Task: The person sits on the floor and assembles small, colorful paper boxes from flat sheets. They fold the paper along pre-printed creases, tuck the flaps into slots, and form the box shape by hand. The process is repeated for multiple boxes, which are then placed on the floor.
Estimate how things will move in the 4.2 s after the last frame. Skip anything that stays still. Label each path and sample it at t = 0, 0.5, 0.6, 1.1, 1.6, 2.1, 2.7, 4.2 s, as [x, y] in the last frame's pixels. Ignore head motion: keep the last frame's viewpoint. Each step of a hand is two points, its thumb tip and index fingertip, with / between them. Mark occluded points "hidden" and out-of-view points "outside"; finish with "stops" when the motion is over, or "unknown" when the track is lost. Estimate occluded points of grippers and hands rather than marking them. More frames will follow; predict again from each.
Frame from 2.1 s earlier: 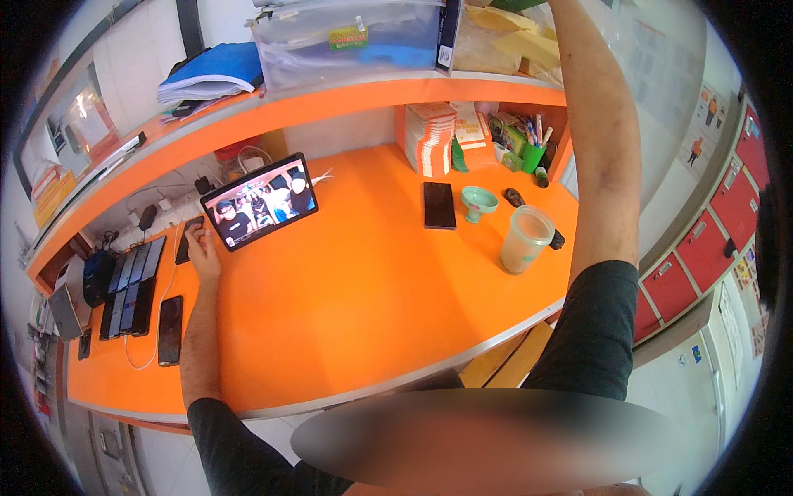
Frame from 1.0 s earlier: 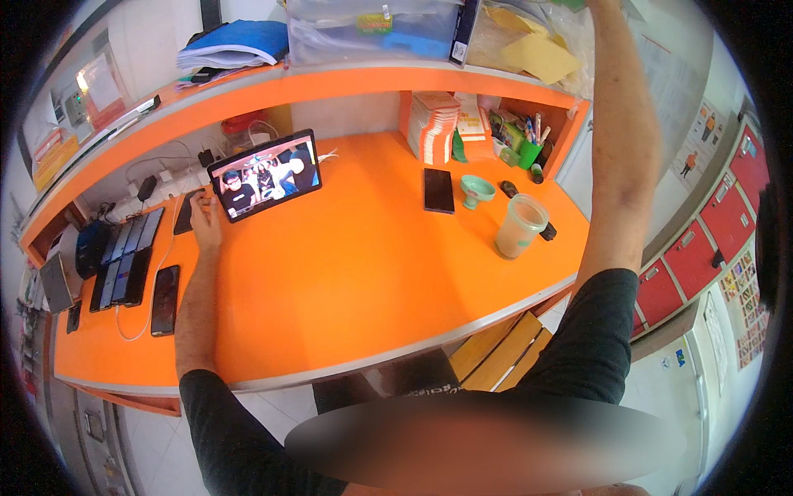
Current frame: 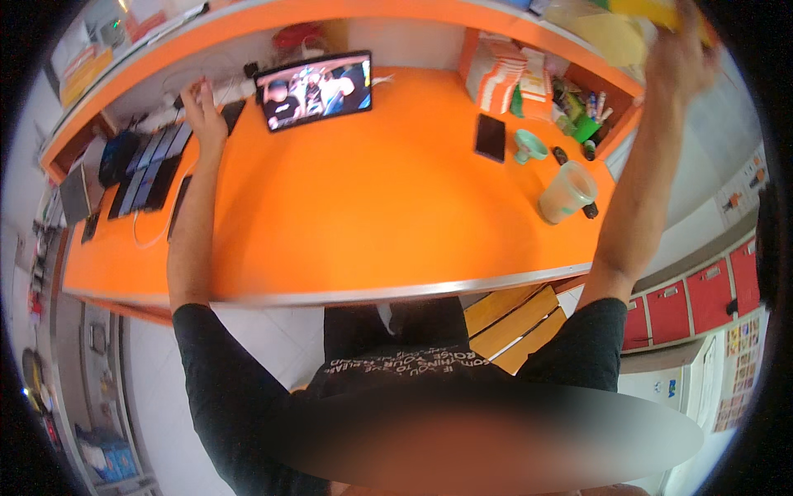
stack of flat white-backed box sheets: [657, 12] [382, 271] [379, 272] [377, 245] [373, 233] [366, 243] [353, 246] [353, 246]
left hand: [208, 85]/[203, 78] [233, 196]/[269, 196] [263, 226]/[270, 218] [277, 260]/[252, 241] [286, 226]/[265, 212] [315, 247]/[296, 214] [409, 296]/[412, 279] [418, 299]/[376, 249]

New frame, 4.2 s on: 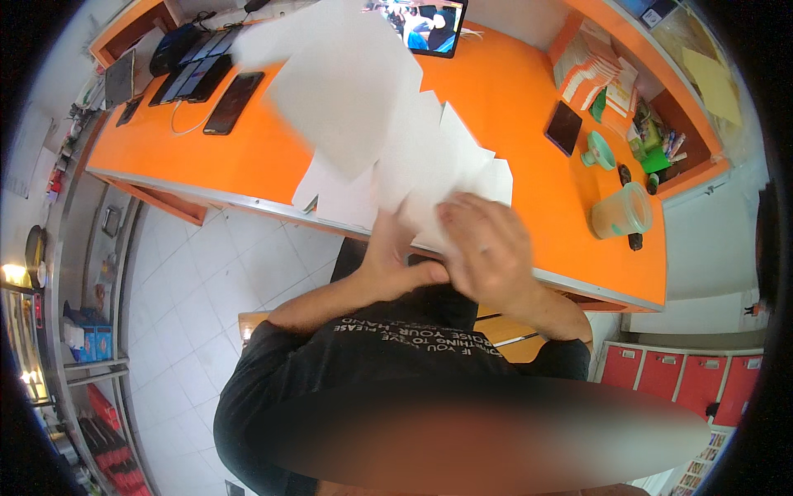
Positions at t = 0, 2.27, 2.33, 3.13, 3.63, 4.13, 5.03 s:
orange, yellow and green printed paper box: [390, 130] [509, 256] [504, 256] [446, 251] [459, 228] [489, 296] [480, 160]
left hand: [449, 258]/[421, 190] [457, 267]/[458, 231] [472, 279]/[474, 243] [433, 137]/[447, 130] [364, 166]/[379, 155] [428, 285]/[423, 250] [337, 234]/[345, 198]
right hand: [435, 255]/[441, 211] [511, 152]/[523, 146] [502, 151]/[515, 143] [494, 164]/[488, 130] [521, 180]/[534, 140] [497, 279]/[506, 236] [520, 279]/[589, 252]

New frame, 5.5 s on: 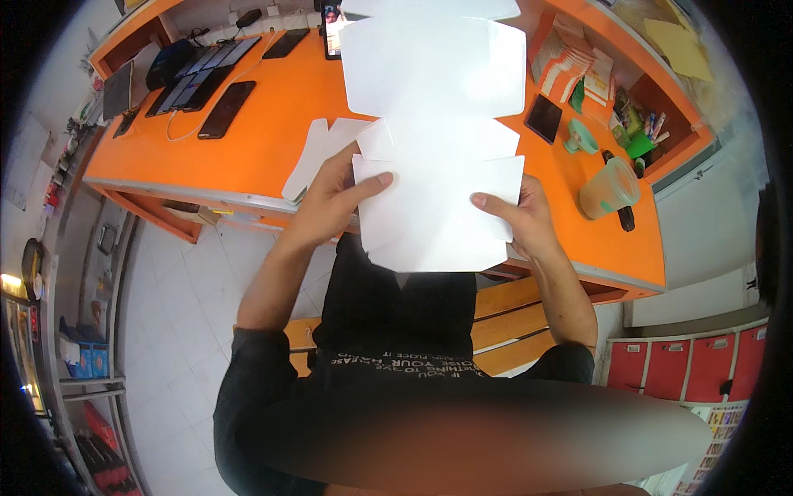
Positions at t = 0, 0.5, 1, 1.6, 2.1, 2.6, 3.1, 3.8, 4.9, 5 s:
orange, yellow and green printed paper box: [436, 143] [460, 245] [446, 216] [416, 172] [577, 58] outside outside outside outside outside
left hand: [393, 185]/[388, 141] [406, 179]/[410, 173] [400, 168]/[410, 149] [382, 207]/[400, 195] [320, 230]/[315, 142] outside outside outside outside outside
right hand: [477, 194]/[476, 176] [486, 197]/[480, 175] [480, 187]/[478, 158] [503, 129]/[500, 119] [621, 99]/[634, 98] [482, 19]/outside outside outside outside outside

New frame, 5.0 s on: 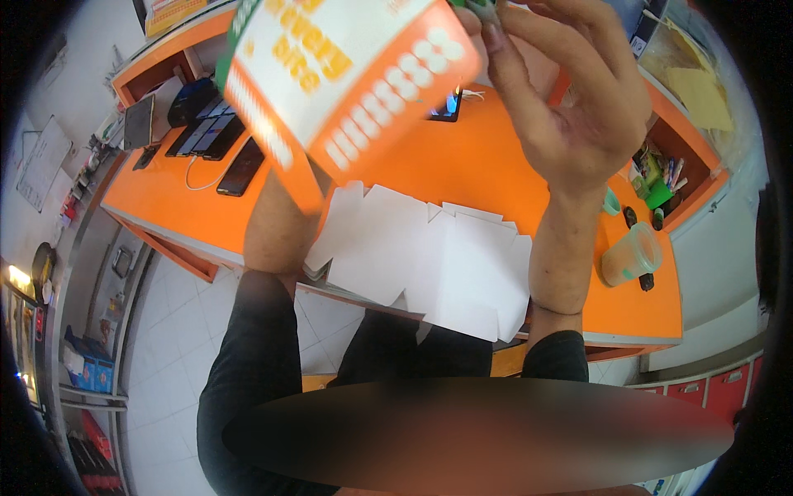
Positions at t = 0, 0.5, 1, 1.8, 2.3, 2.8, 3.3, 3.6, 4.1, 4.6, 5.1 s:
orange, yellow and green printed paper box: [341, 74] [324, 71] [225, 64] [277, 65] [185, 86] [211, 93] [189, 108] [230, 97] [242, 78] [383, 73] [405, 46]
left hand: [455, 14]/outside [475, 42]/outside outside outside [452, 8]/outside [449, 23]/outside [448, 33]/outside [449, 22]/outside [424, 7]/outside outside outside
right hand: [506, 37]/[512, 20] [493, 31]/outside [495, 25]/outside [494, 23]/outside [521, 7]/[505, 2] [501, 24]/[492, 4] [496, 40]/[486, 21] [500, 31]/[482, 18] [469, 42]/[473, 8] [464, 19]/outside [492, 42]/[498, 17]

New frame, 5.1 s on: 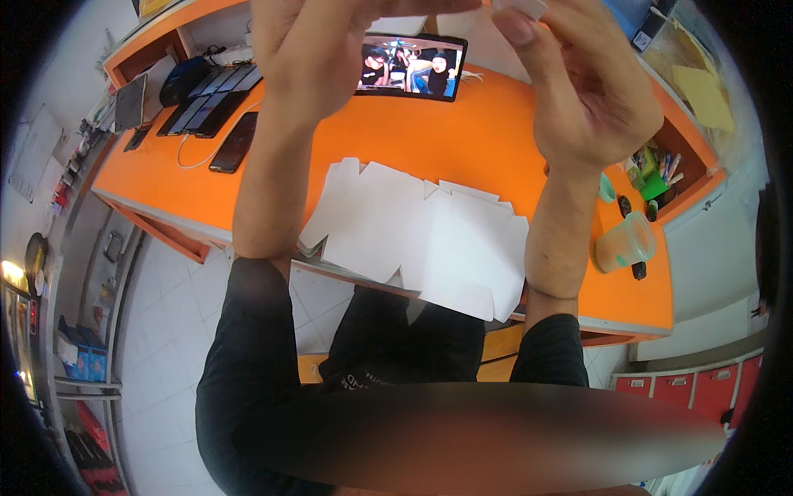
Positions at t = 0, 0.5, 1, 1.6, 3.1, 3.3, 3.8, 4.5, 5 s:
orange, yellow and green printed paper box: [415, 19] [431, 66] [408, 94] [414, 78] [487, 79] [557, 101] [395, 320] [358, 375] [338, 347]
left hand: outside [474, 4]/outside [478, 15]/outside outside [489, 84]/[510, 12] [501, 125]/[516, 71] [402, 330]/[403, 308] [403, 415]/[396, 382] [369, 375]/[365, 336]
right hand: [503, 21]/outside [518, 4]/outside [495, 17]/[521, 8] [479, 17]/outside [496, 33]/outside [520, 147]/outside [428, 420]/[449, 365] [390, 415]/[399, 402] [364, 386]/[375, 371]

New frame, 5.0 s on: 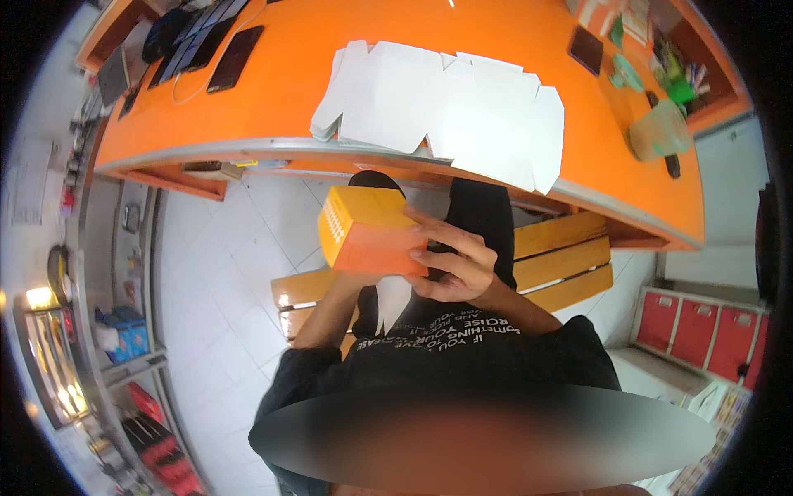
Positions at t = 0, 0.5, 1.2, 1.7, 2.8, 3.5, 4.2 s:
orange, yellow and green printed paper box: [372, 236] [358, 215] [399, 235] [401, 244] [396, 217] [371, 249] [370, 239]
left hand: [407, 269]/[400, 225] [394, 248]/[378, 208] [371, 242]/[397, 230] [398, 252]/[399, 240] [393, 244]/[390, 227] [421, 256]/[423, 243] [413, 253]/[409, 240]
right hand: [404, 274]/[415, 253] [383, 247]/[389, 248] [438, 247]/[438, 230] [423, 227]/[442, 228] [432, 252]/[435, 224] [434, 247]/[436, 237] [426, 255]/[425, 244]

